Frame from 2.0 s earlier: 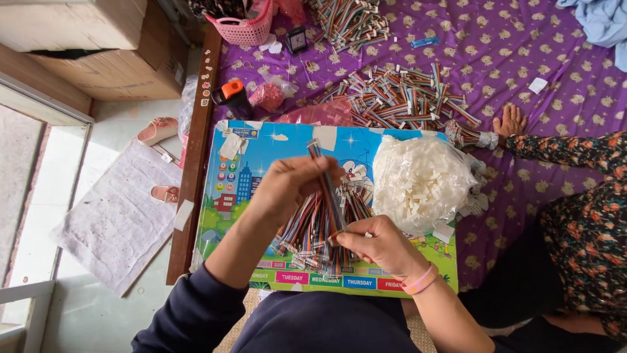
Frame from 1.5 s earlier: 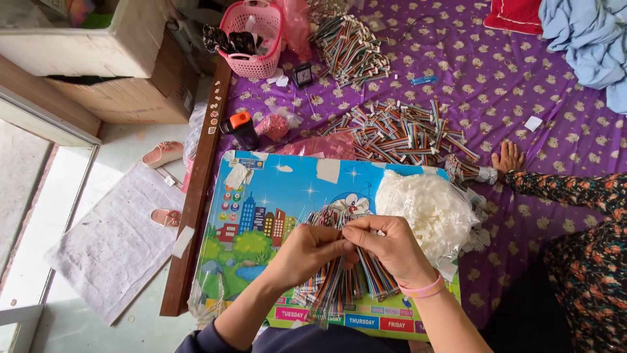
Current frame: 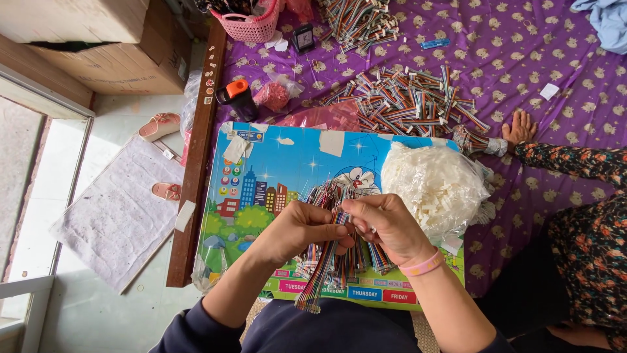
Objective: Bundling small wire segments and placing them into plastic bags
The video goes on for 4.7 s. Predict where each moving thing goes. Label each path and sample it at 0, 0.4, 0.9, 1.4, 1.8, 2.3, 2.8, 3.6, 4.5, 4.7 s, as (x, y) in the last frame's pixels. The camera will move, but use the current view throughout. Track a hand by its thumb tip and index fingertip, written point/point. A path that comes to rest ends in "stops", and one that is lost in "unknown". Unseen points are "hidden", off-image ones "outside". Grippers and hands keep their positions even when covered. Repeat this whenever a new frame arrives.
multicolored wire ribbon: (324, 260) (323, 267) (323, 274) (316, 254) (314, 250) (307, 257) (282, 248) (307, 264) (298, 257) (298, 255)
handful of small white plastic connectors: hidden hidden hidden (369, 243) (363, 235) (358, 240) (366, 248) (378, 260) (394, 262) (394, 262)
left hand: (348, 231)/(341, 242) (351, 235)/(344, 243) (355, 242)/(348, 253) (349, 225)/(350, 233) (343, 227)/(345, 234) (336, 232)/(338, 240) (302, 216)/(308, 223) (346, 254)/(347, 260) stops
right hand: (348, 202)/(342, 215) (342, 204)/(340, 214) (343, 213)/(341, 225) (353, 205)/(342, 215) (358, 219)/(343, 202) (348, 221)/(335, 213) (309, 234)/(310, 239) (348, 247)/(343, 238) (362, 245)/(352, 240) (362, 246)/(352, 239)

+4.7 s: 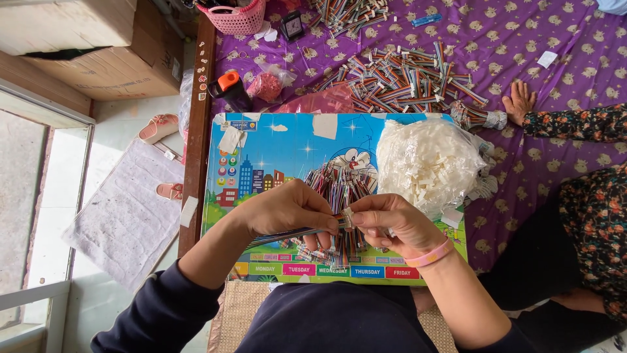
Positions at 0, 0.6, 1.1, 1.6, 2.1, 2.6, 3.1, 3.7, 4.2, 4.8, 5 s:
multicolored wire ribbon: (294, 232) (292, 233) (294, 235) (291, 239) (295, 232) (298, 220) (297, 216) (290, 204) (292, 207) (287, 213) (257, 190)
handful of small white plastic connectors: (390, 232) (384, 221) (379, 212) (373, 220) (370, 221) (368, 212) (366, 212) hidden hidden hidden (373, 214)
left hand: (337, 228)/(338, 234) (336, 227)/(335, 235) (337, 228)/(333, 237) (336, 232)/(331, 242) (331, 226)/(328, 240) (323, 218)/(319, 238) (323, 211)/(321, 230) (328, 210)/(320, 212) (331, 213)/(327, 208) (306, 205)/(306, 211) (275, 184)/(273, 184)
right hand: (357, 220)/(347, 214) (356, 220)/(347, 213) (351, 221)/(347, 216) (343, 226)/(340, 224) (337, 225)/(333, 222) (337, 217)/(334, 212) (337, 214)/(334, 209) (347, 203)/(343, 200) (346, 206)/(342, 202) (335, 205)/(329, 205) (360, 186)/(346, 194)

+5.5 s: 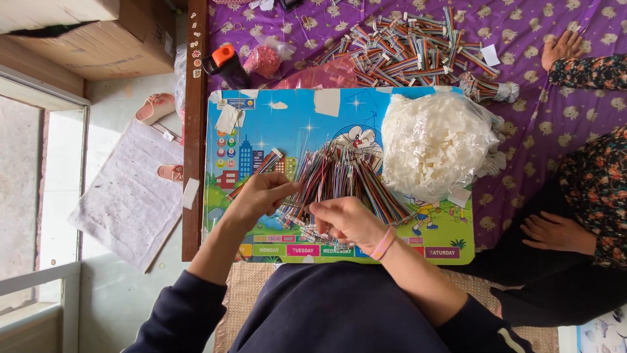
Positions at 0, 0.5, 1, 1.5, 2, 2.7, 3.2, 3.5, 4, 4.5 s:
multicolored wire ribbon: (304, 191) (318, 170) (329, 146) (324, 152) (345, 210) (335, 216) (329, 226) (329, 226) (332, 235) (330, 239)
left hand: (299, 187)/(291, 196) (326, 189)/(335, 200) (349, 191)/(354, 204) (336, 160)/(344, 168) (360, 176)/(361, 183) (358, 188)/(357, 196) (356, 193)/(355, 201) (355, 196)/(352, 201) (358, 204)/(357, 208) (357, 206)/(355, 211)
right hand: (316, 206)/(309, 210) (338, 208)/(334, 222) (346, 201)/(342, 210) (345, 205)/(347, 214) (366, 161)/(362, 181) (358, 163)/(353, 174) (354, 164)/(353, 179) (358, 161)/(356, 185) (354, 167)/(356, 195) (362, 173)/(370, 210)

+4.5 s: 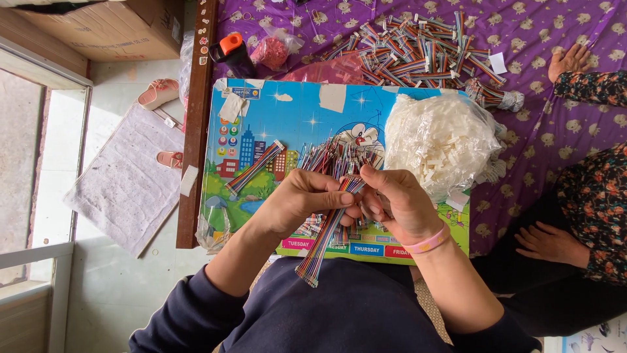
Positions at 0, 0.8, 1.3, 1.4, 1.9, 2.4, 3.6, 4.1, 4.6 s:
multicolored wire ribbon: (327, 231) (324, 230) (319, 214) (320, 213) (312, 217) (311, 222) (290, 220) stops
handful of small white plastic connectors: hidden hidden hidden hidden (370, 194) hidden (395, 218) (385, 195) (383, 195)
left hand: (357, 200)/(355, 205) (355, 205)/(352, 213) (353, 183)/(356, 195) (349, 181)/(351, 191) (344, 187)/(347, 194) (347, 198)/(348, 205) (336, 204)/(336, 214) (335, 204)/(333, 216) (337, 208)/(331, 221)
right hand: (364, 168)/(369, 206) (355, 172)/(345, 185) (352, 165)/(344, 181) (353, 165)/(342, 184) (362, 173)/(344, 166) (345, 185)/(333, 177) (362, 202)/(350, 190) (357, 202)/(350, 191) (356, 203)/(350, 193)

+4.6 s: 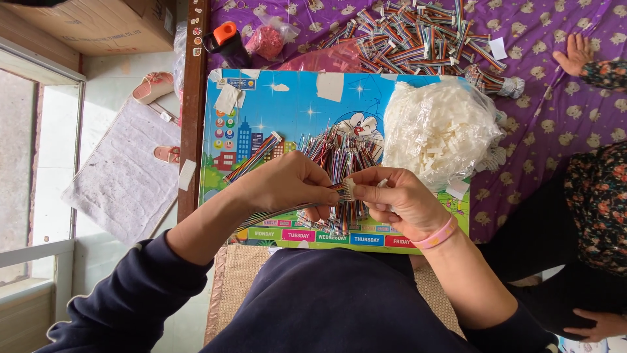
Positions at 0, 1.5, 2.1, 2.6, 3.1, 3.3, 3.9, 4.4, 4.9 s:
multicolored wire ribbon: (289, 209) (302, 210) (300, 210) (302, 217) (303, 217) (303, 212) (299, 207) stops
handful of small white plastic connectors: (382, 183) (373, 192) (371, 191) (379, 189) (380, 188) (383, 185) (372, 193) (367, 194) (358, 192)
left hand: (336, 197)/(330, 210) (339, 202)/(339, 217) (335, 198)/(337, 210) (334, 188)/(332, 193) (336, 189)/(334, 194) (341, 192)/(343, 199) (330, 198)/(327, 210) (333, 197)/(326, 211) (323, 195)/(318, 203)
right hand: (356, 192)/(349, 182) (350, 200)/(349, 195) (347, 199)/(347, 193) (356, 198)/(353, 190) (357, 198)/(353, 191) (360, 193)/(355, 186) (348, 199)/(346, 193) (345, 199)/(342, 194) (341, 192)/(336, 189)

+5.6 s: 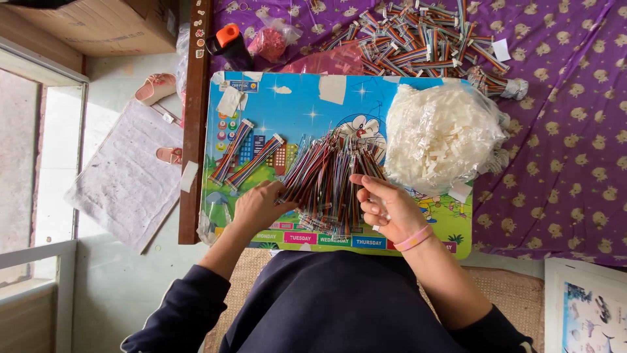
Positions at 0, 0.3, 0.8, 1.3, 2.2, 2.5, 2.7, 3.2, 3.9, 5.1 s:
multicolored wire ribbon: hidden (304, 178) (335, 154) (327, 197) (331, 220) (320, 206) (319, 211) (319, 211) (311, 221) (297, 209)
handful of small white plastic connectors: (381, 218) hidden hidden hidden hidden (383, 195) (373, 181) (375, 198) hidden (396, 211)
left hand: (295, 198)/(285, 195) (295, 185)/(296, 195) (341, 192)/(339, 204) (346, 166)/(348, 176) (369, 190)/(364, 201) (353, 181)/(352, 190) (358, 186)/(360, 195) (353, 190)/(354, 200) (354, 211)/(355, 216) (343, 204)/(341, 210)
right hand: (364, 180)/(351, 176) (326, 195)/(318, 205) (326, 216)/(338, 228) (357, 174)/(350, 192) (355, 163)/(346, 166) (377, 149)/(352, 154) (374, 167)/(358, 152) (364, 175)/(354, 164) (363, 198)/(353, 190) (366, 197)/(354, 188)

